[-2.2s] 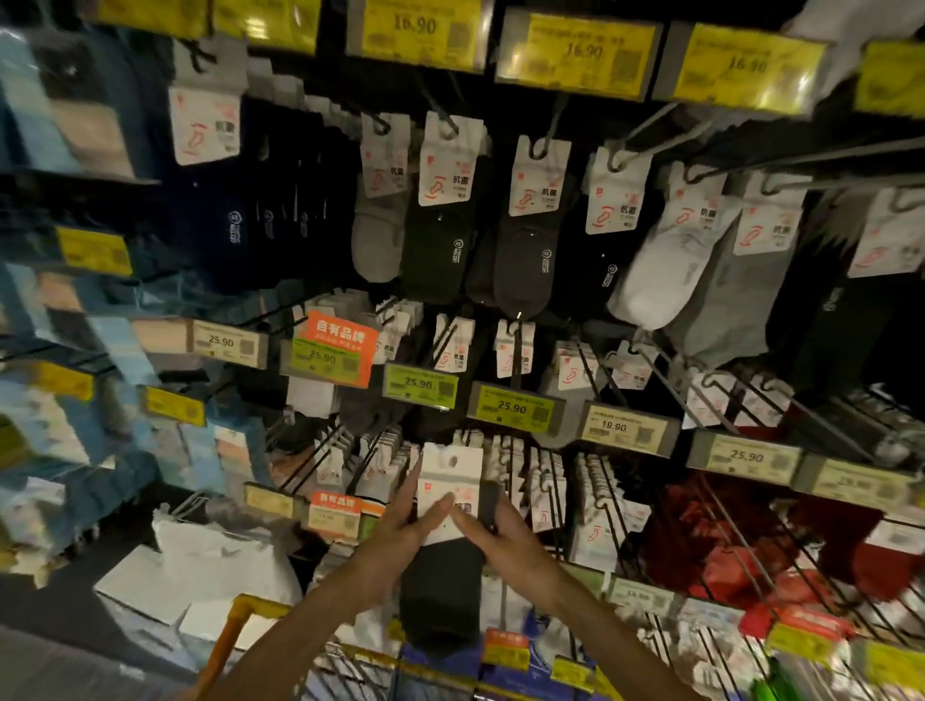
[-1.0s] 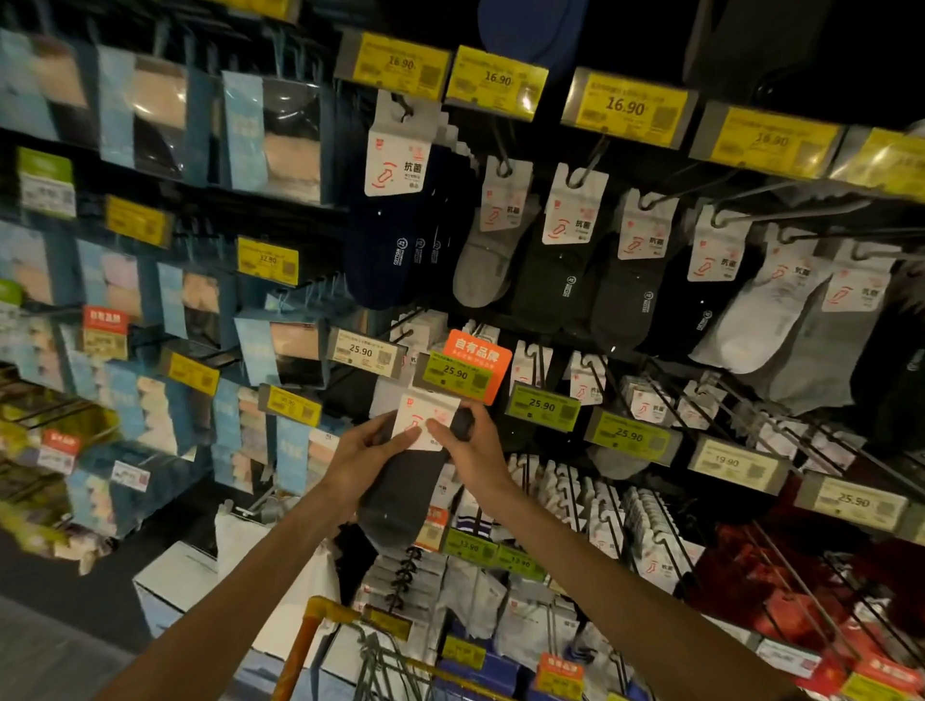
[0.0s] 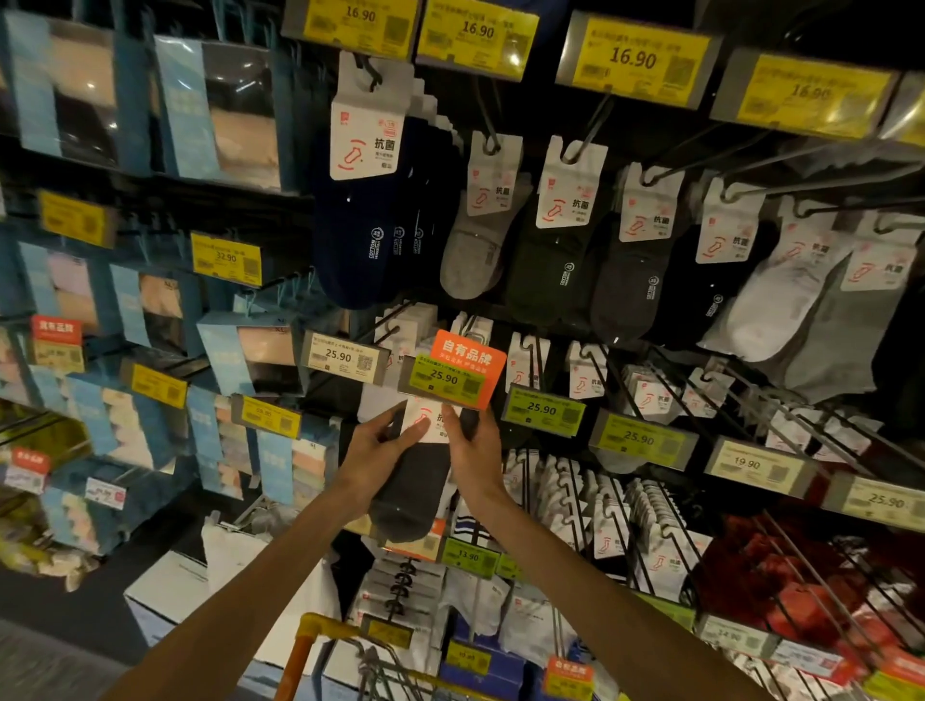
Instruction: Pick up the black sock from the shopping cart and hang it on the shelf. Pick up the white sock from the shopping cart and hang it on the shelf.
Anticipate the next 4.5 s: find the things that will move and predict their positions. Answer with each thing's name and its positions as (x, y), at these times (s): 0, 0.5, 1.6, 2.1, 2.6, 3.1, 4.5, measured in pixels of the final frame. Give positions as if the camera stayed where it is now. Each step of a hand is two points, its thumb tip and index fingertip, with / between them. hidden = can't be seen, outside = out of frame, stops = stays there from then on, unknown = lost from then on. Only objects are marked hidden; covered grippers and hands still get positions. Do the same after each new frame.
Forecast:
dark gray sock pack: (416, 465) (423, 458) (452, 428) (457, 414) (457, 414) hidden hidden
left hand: (426, 415)/(421, 400) (418, 408)/(430, 407) (429, 413)/(437, 408) (444, 484)/(458, 472) (501, 693)/(517, 687) outside outside
right hand: (446, 408)/(455, 389) (445, 453)/(440, 427) (467, 420)/(459, 427) (486, 501)/(473, 481) outside/(585, 695) outside outside

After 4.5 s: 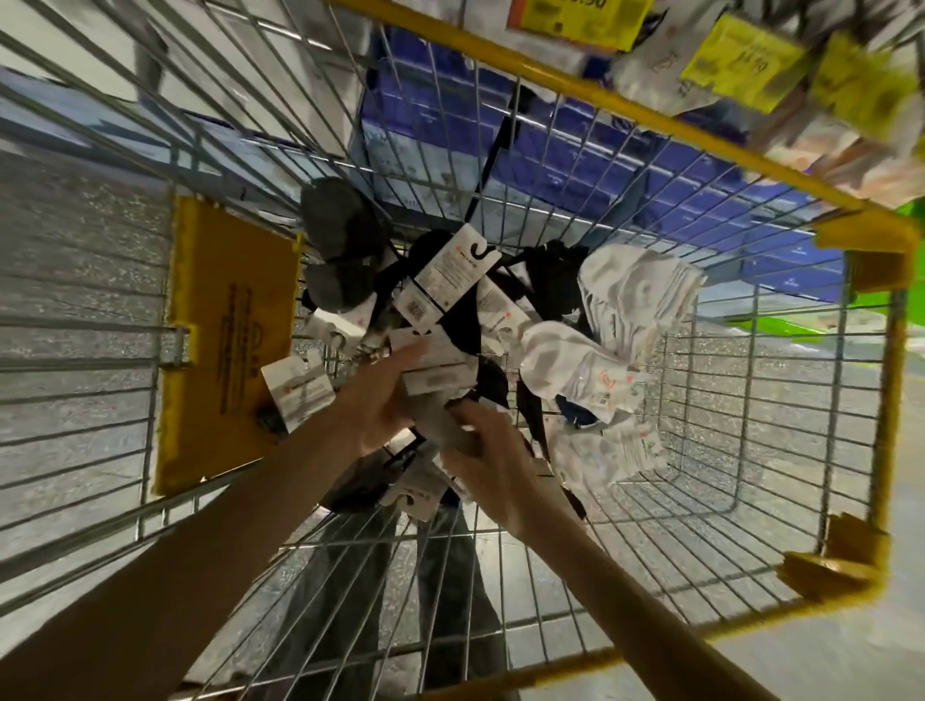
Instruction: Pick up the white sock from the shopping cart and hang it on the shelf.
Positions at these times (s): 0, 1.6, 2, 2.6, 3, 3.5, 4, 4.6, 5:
light gray sock pack: (437, 393) (456, 398) (457, 411) (440, 407) (428, 418) (405, 369) (391, 339) (347, 327) hidden
white sock pack: (578, 369) (576, 364) (558, 367) (519, 402) (492, 389) (432, 440) (427, 412) (404, 398) (417, 335)
black sock pack: (513, 347) (513, 347) (513, 347) (513, 347) (513, 347) (513, 347) (505, 332) (491, 325) (552, 356)
left hand: (427, 347)/(437, 355) (464, 335)/(473, 348) (463, 362)/(468, 367) (440, 345)/(456, 350) (423, 329)/(456, 345) (429, 363)/(428, 373) (425, 360)/(408, 363) (396, 350)/(385, 349) (440, 295)/(432, 269)
right hand: (446, 444)/(432, 428) (583, 369)/(588, 371) (579, 344)/(571, 358) (547, 380)/(510, 379) (492, 371)/(474, 355) (416, 425)/(418, 377) (468, 344)/(500, 340) (503, 318)/(513, 347) (581, 312)/(560, 321)

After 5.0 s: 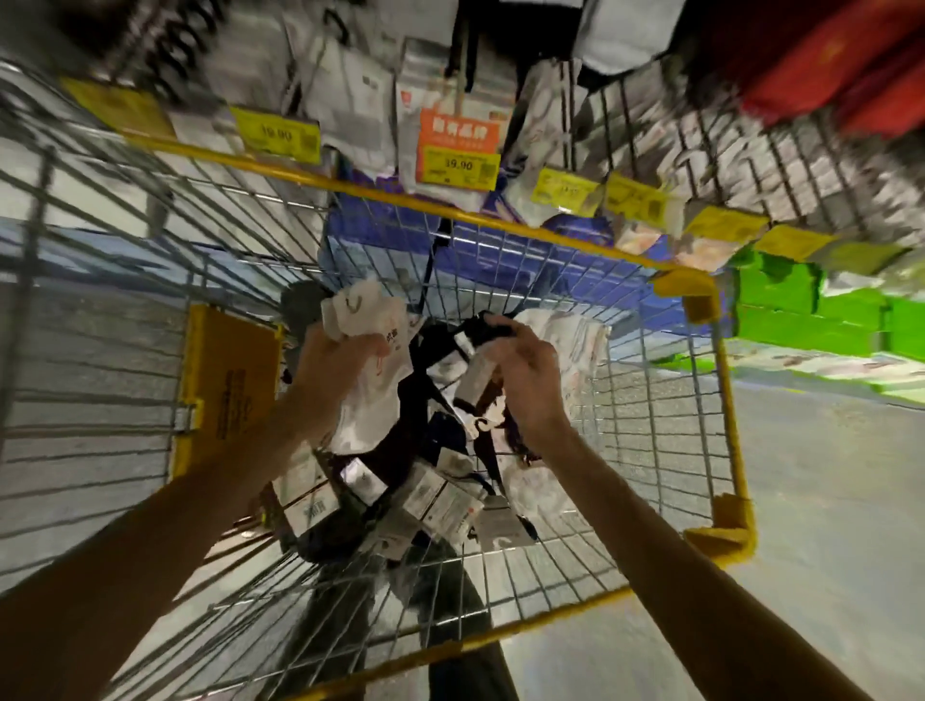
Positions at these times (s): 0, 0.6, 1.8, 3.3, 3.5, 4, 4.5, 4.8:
white sock pack: (370, 373) (551, 110) hidden hidden hidden hidden hidden hidden
black sock pack: (470, 379) (879, 325) hidden hidden hidden hidden hidden hidden
left hand: (388, 347)/(379, 328) (691, 14)/outside unknown
right hand: (494, 348)/(481, 357) outside unknown

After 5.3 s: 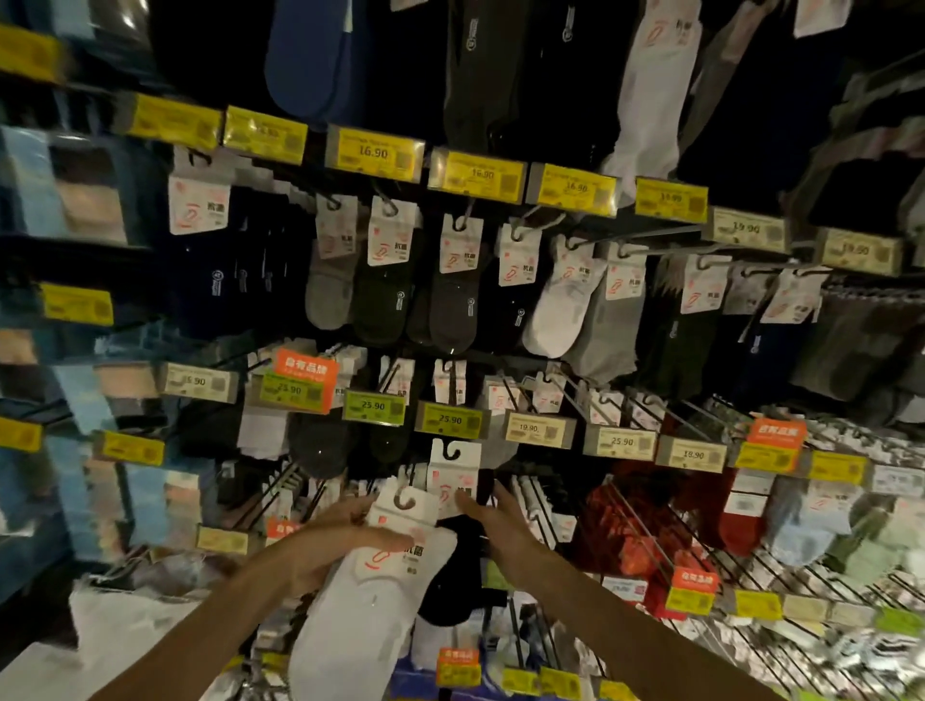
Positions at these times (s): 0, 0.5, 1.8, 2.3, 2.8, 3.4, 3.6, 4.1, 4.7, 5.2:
light gray sock pack: hidden hidden hidden hidden hidden (420, 563) (431, 559) (434, 589) (525, 526) (561, 421)
white sock pack: (370, 600) (397, 545) (393, 517) (409, 490) (426, 488) (469, 557) (491, 558) (527, 582) (613, 479) (669, 361)
black sock pack: (455, 538) (460, 523) (447, 475) (445, 443) (444, 414) (444, 414) (444, 414) (444, 414) (444, 414) hidden
left hand: (411, 557)/(422, 522) (430, 532)/(440, 498) (417, 494)/(417, 464) (425, 471)/(428, 445) (434, 462)/(431, 440) (466, 494)/(454, 481) (465, 495)/(465, 486) (446, 512)/(438, 490) (550, 436)/(548, 383) (596, 322)/(615, 319)
right hand: (455, 497)/(460, 481) (458, 477)/(462, 456) (453, 455)/(437, 459) unknown

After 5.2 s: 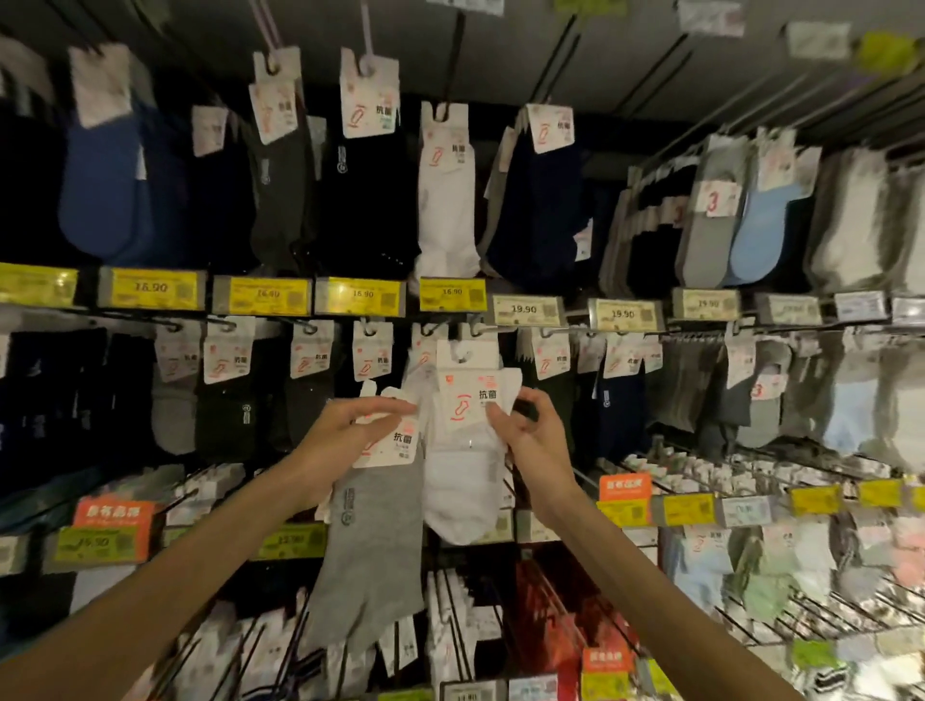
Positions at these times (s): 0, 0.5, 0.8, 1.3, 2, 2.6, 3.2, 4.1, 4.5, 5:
light gray sock pack: (371, 528) (371, 500) (365, 495) (371, 478) (381, 480) (404, 467) (532, 431) (526, 426) stops
white sock pack: (467, 445) (458, 407) (453, 401) (445, 392) (434, 385) (443, 376) stops
left hand: (400, 415)/(418, 410) (398, 391)/(410, 367) (391, 393)/(404, 374) (391, 390)/(404, 374) (395, 397)/(406, 376) (411, 392)/(408, 376) (521, 365)/(521, 370) (516, 351)/(512, 368) (507, 343)/(504, 362) (510, 347)/(509, 353)
right hand: (489, 409)/(503, 394) (481, 364)/(494, 355) (475, 356)/(485, 349) (462, 352)/(475, 347) (433, 363)/(436, 345) (436, 384)/(414, 398) (540, 375)/(537, 363) (536, 356)/(535, 345) (529, 347)/(528, 334) (529, 351)/(530, 331)

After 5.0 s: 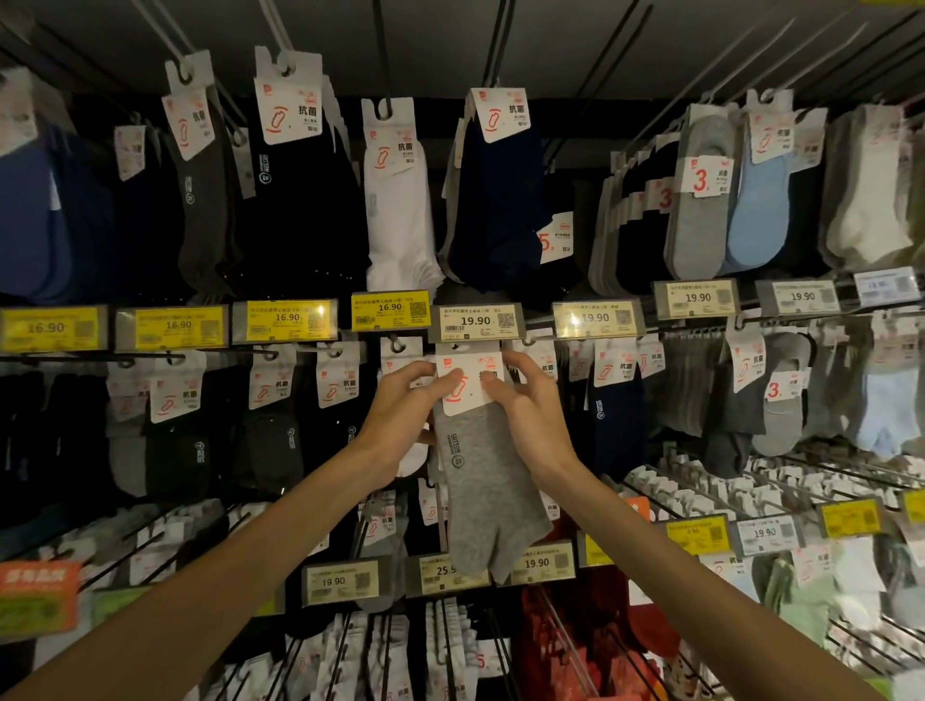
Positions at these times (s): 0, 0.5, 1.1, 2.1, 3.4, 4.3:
light gray sock pack: (483, 463) (478, 454) (476, 455) (491, 455) (468, 416) (430, 440)
left hand: (461, 370)/(462, 376) (464, 365)/(457, 344) (468, 365)/(462, 345) (467, 367)/(461, 354) (415, 401)/(432, 385) outside
right hand: (485, 373)/(488, 349) (473, 341)/(468, 329) (476, 345)/(470, 327) (473, 336)/(468, 323) (466, 364)/(456, 352) (407, 684)/(385, 692)

